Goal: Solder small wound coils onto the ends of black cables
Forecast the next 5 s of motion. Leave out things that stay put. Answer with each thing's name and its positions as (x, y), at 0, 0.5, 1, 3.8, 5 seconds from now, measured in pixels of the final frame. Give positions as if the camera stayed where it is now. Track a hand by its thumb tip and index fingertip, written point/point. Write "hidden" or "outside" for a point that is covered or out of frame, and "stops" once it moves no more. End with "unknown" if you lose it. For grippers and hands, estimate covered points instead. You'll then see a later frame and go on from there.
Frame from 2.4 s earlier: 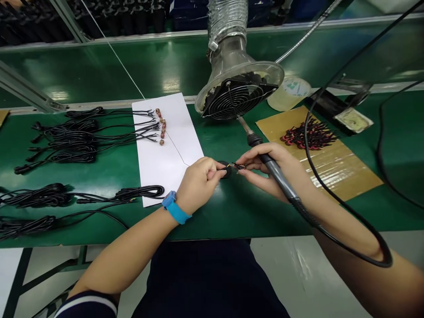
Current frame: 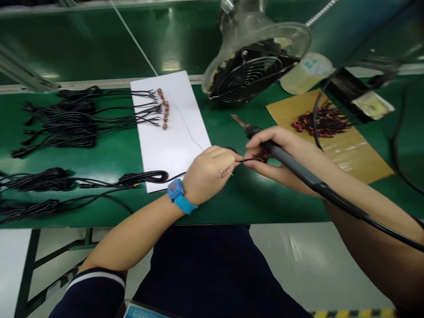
soldering iron: (282, 156) (250, 149) (218, 142) (354, 135) (261, 154)
bundled black cable: (142, 178) (146, 178) outside (70, 141) (70, 141)
bundled black cable: hidden hidden hidden (97, 190) (132, 192)
small wound coil with black leads: (257, 159) hidden hidden (167, 132) (167, 132)
small wound coil with black leads: hidden hidden hidden (313, 138) (236, 151)
left hand: (241, 164)/(229, 179) (136, 183)/(108, 176) outside (117, 177)/(122, 175) (222, 157)/(223, 153)

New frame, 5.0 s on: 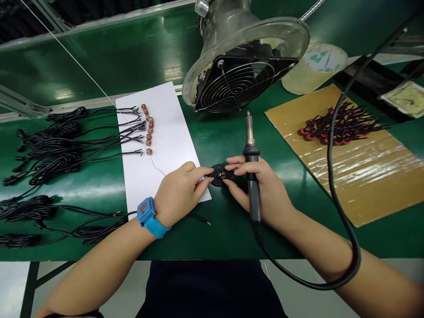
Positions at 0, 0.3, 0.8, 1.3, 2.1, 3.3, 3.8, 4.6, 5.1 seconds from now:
soldering iron: (252, 177) (249, 180) (245, 182) (260, 184) (257, 187) (297, 186) (273, 181) (256, 185) (249, 185)
bundled black cable: (99, 232) (98, 234) (98, 236) (98, 236) (98, 236) hidden hidden (97, 237) (79, 247)
left hand: (210, 179)/(212, 172) (213, 182)/(216, 171) (199, 183)/(212, 172) (217, 169)/(206, 182) (229, 171)/(211, 187) (240, 169)/(217, 177) (226, 171)/(217, 178) (207, 209)/(208, 198) (189, 199)/(193, 194)
right hand: (230, 180)/(236, 175) (224, 179)/(233, 174) (227, 178)/(230, 180) (231, 189)/(245, 183) (237, 180)/(237, 185) (266, 166)/(265, 169) (248, 175)/(249, 170) (232, 183)/(237, 174) (226, 181)/(230, 174)

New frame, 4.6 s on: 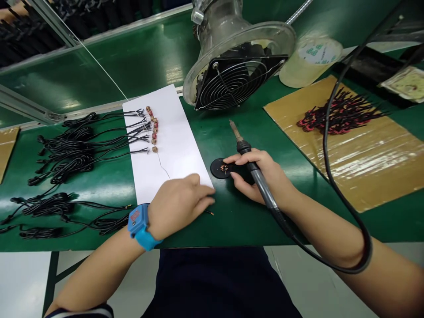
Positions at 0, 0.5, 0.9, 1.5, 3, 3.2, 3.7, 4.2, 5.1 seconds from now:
soldering iron: (256, 174) (249, 175) (249, 175) (275, 173) (278, 199) (282, 190) (280, 178) (273, 183) (276, 188)
bundled black cable: (113, 224) (100, 230) (114, 230) (114, 230) (107, 241) (107, 240) (112, 236) stops
left hand: (211, 199)/(212, 190) (193, 187)/(197, 182) (220, 170)/(221, 162) (227, 181)/(227, 176) (221, 177)/(222, 172) (222, 177)/(222, 173) (214, 174)/(222, 158) (206, 165)/(216, 154) (222, 173)/(225, 176)
right hand: (233, 174)/(237, 165) (228, 173)/(231, 166) (227, 174)/(233, 167) (232, 174)/(253, 166) (229, 180)/(253, 184) (229, 175)/(252, 167) (225, 175)/(251, 165) (222, 177)/(241, 169) (229, 171)/(241, 171)

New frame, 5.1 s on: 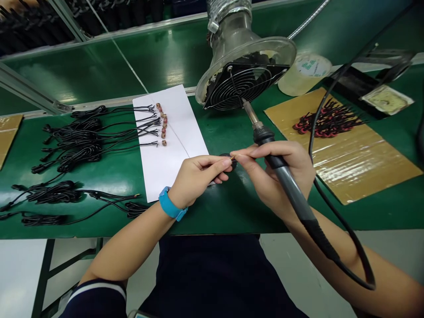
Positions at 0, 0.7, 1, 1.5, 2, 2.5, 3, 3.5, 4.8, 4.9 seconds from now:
soldering iron: (281, 171) (291, 177) (309, 189) (300, 192) (299, 192) (302, 190) (278, 174) (264, 168) (252, 168) (253, 165)
bundled black cable: (136, 209) (139, 209) (142, 206) (145, 205) (145, 205) (145, 205) (144, 205) (142, 204) stops
left hand: (233, 161)/(233, 165) (219, 164)/(222, 167) (221, 164)/(225, 168) (223, 164)/(227, 169) (224, 164)/(229, 169) (224, 164)/(228, 169) (226, 162)/(228, 164) (227, 163)/(230, 160) (222, 160)/(226, 166) (222, 162)/(224, 168)
right hand: (239, 160)/(251, 158) (261, 167)/(265, 153) (274, 181)/(279, 168) (268, 183)/(268, 177) (268, 183)/(268, 175) (275, 185)/(276, 175) (251, 161)/(246, 152) (238, 160)/(237, 152) (234, 162)/(232, 162) (237, 161)/(234, 158)

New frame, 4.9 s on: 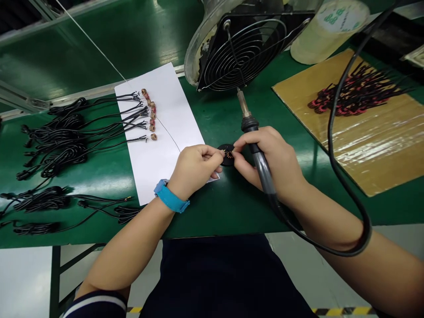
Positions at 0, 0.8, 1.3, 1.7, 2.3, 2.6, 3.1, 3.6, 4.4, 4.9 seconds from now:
soldering iron: (258, 159) (282, 187) (302, 211) (303, 211) (311, 212) (305, 211) (276, 174) (275, 164) (264, 165) (271, 160)
left hand: (221, 156)/(224, 163) (227, 157)/(229, 168) (227, 157)/(230, 168) (228, 158)/(230, 168) (229, 157)/(231, 170) (227, 156)/(230, 168) (229, 159)/(230, 160) (229, 162)/(231, 161) (231, 157)/(230, 168) (225, 155)/(227, 163)

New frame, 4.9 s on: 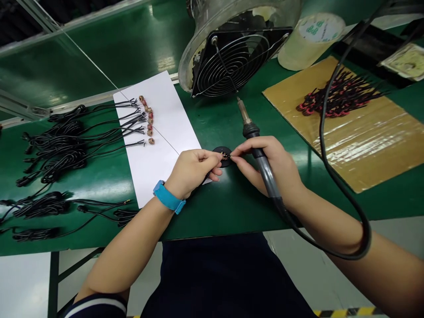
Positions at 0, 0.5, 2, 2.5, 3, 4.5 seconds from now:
soldering iron: (262, 161) (278, 172) (297, 210) (364, 191) outside (247, 157)
left hand: (219, 157)/(222, 165) (222, 155)/(224, 163) (226, 157)/(228, 166) (226, 157)/(228, 166) (225, 156)/(226, 164) (228, 176)/(218, 158)
right hand: (236, 157)/(239, 151) (248, 165)/(250, 153) (265, 202)/(279, 182) unknown

